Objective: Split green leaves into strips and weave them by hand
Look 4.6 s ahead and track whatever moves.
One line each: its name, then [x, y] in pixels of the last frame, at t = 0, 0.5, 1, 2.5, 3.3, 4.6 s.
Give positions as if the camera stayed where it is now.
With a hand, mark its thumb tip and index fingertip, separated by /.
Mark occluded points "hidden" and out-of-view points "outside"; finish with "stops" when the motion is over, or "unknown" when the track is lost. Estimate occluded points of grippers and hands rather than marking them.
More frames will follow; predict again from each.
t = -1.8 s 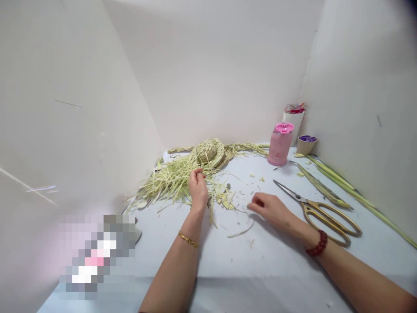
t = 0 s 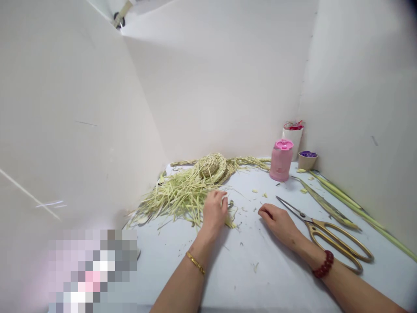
broad tapered green leaf: [328, 206] [328, 206] [328, 206] [240, 203] [254, 187] [266, 201]
left hand: [225, 198]/[228, 194] [220, 200]/[218, 195] [210, 193]/[215, 185] [241, 205]/[238, 206] [229, 198]/[227, 198] [253, 212]/[247, 216]
right hand: [263, 212]/[262, 219] [260, 208]/[260, 215] [281, 196]/[279, 203] [253, 206]/[256, 210] [288, 189]/[291, 194] [251, 208]/[255, 214]

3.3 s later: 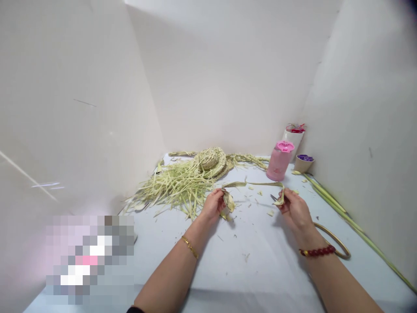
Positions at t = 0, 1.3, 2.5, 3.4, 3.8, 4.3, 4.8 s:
broad tapered green leaf: [251, 184] [263, 199] stops
narrow leaf piece split into strips: hidden [248, 199] [240, 194] [247, 203] [256, 204] [259, 199] [261, 202]
left hand: [226, 192]/[224, 192] [249, 208]/[243, 210] [246, 206]/[240, 208] [247, 217]/[243, 222] [244, 213]/[246, 220] [246, 210]/[246, 219] [244, 210]/[242, 218]
right hand: [283, 189]/[286, 194] [247, 204]/[250, 210] [243, 207]/[249, 213] [245, 212]/[247, 216] [246, 213]/[250, 216] [248, 209]/[249, 207] [291, 189]/[297, 190]

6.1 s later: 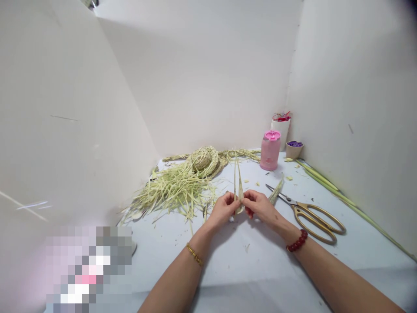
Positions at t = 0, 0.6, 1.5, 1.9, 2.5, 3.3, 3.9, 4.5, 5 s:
narrow leaf piece split into strips: [239, 191] [240, 193] [242, 200] [241, 199] [240, 199] [240, 201] [237, 200] [240, 199] [251, 206]
left hand: [243, 202]/[235, 206] [244, 203]/[236, 206] [243, 209]/[238, 210] [243, 207]/[238, 209] [242, 209]/[240, 212] [240, 211]/[238, 214] [239, 210]/[238, 212] [240, 211]/[239, 209] [243, 219]/[243, 215]
right hand: [241, 200]/[244, 202] [243, 203]/[246, 206] [239, 207]/[242, 210] [241, 207]/[247, 212] [241, 210]/[243, 213] [242, 212]/[241, 213] [237, 212]/[242, 214] [242, 206]/[243, 205] [283, 179]/[289, 178]

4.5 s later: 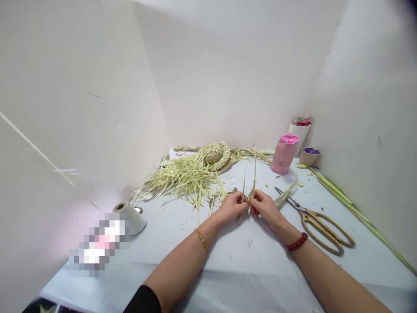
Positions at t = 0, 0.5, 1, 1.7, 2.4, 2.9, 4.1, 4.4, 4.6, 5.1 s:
narrow leaf piece split into strips: [249, 196] [259, 204] [246, 195] [240, 188] [246, 191] [245, 191] [249, 193] [245, 188] [247, 189] [248, 191]
left hand: [247, 207]/[246, 205] [249, 214]/[249, 211] [251, 202]/[246, 199] [248, 189]/[243, 193] [251, 197]/[245, 201] [250, 198]/[243, 203] [251, 205]/[246, 205] [250, 200]/[246, 202] [251, 201]/[245, 203] [250, 204]/[246, 205]
right hand: [250, 202]/[251, 201] [296, 182]/[302, 182] [265, 184]/[266, 188] [254, 194]/[259, 201] [251, 198]/[253, 199] [251, 201]/[253, 205] [253, 204]/[253, 203] [252, 200]/[253, 199] [253, 201]/[253, 199] [267, 189]/[271, 189]

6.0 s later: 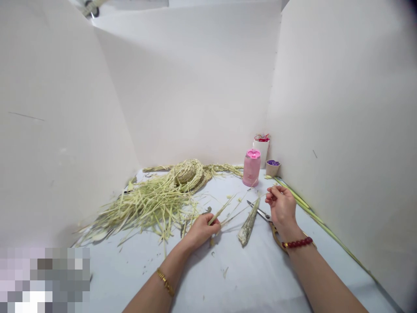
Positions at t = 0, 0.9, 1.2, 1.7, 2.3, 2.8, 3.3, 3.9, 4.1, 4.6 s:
narrow leaf piece split into strips: [220, 212] [220, 211] [208, 205] [220, 212] [216, 210] [224, 216] [224, 216] [220, 219] [220, 220] [216, 215]
left hand: [219, 228]/[217, 229] [227, 221]/[220, 224] [218, 213]/[213, 217] [227, 224]/[222, 227] [222, 227]/[220, 227] [227, 232]/[226, 231] [224, 219]/[225, 225] [223, 218]/[222, 220] [224, 217]/[225, 220] [220, 212]/[222, 215]
right hand: [271, 187]/[277, 190] [225, 214]/[228, 223] [231, 208]/[234, 217] [225, 213]/[228, 221] [227, 210]/[225, 207] [227, 210]/[226, 216] [228, 210]/[231, 218] [225, 215]/[229, 225] [223, 217]/[227, 228] [222, 219]/[222, 225]

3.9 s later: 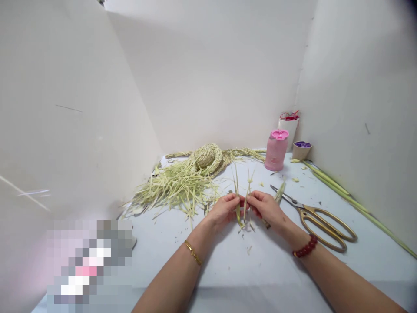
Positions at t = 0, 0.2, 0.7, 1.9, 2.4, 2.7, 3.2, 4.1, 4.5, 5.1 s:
narrow leaf piece split into strips: [241, 200] [241, 201] [237, 196] [224, 201] [226, 198] [227, 197] [225, 192] [230, 194] [226, 192] [223, 190]
left hand: [244, 198]/[243, 201] [245, 198]/[245, 201] [241, 193]/[243, 196] [219, 187]/[220, 189] [225, 185]/[225, 190] [224, 186]/[224, 190] [224, 186]/[226, 189] [237, 192]/[239, 197] [233, 189]/[235, 193] [230, 187]/[228, 190]
right hand: [246, 196]/[251, 205] [244, 198]/[249, 208] [243, 200]/[243, 206] [240, 207]/[240, 211] [231, 213]/[234, 216] [235, 210]/[236, 215] [239, 206]/[240, 214] [267, 205]/[264, 201] unknown

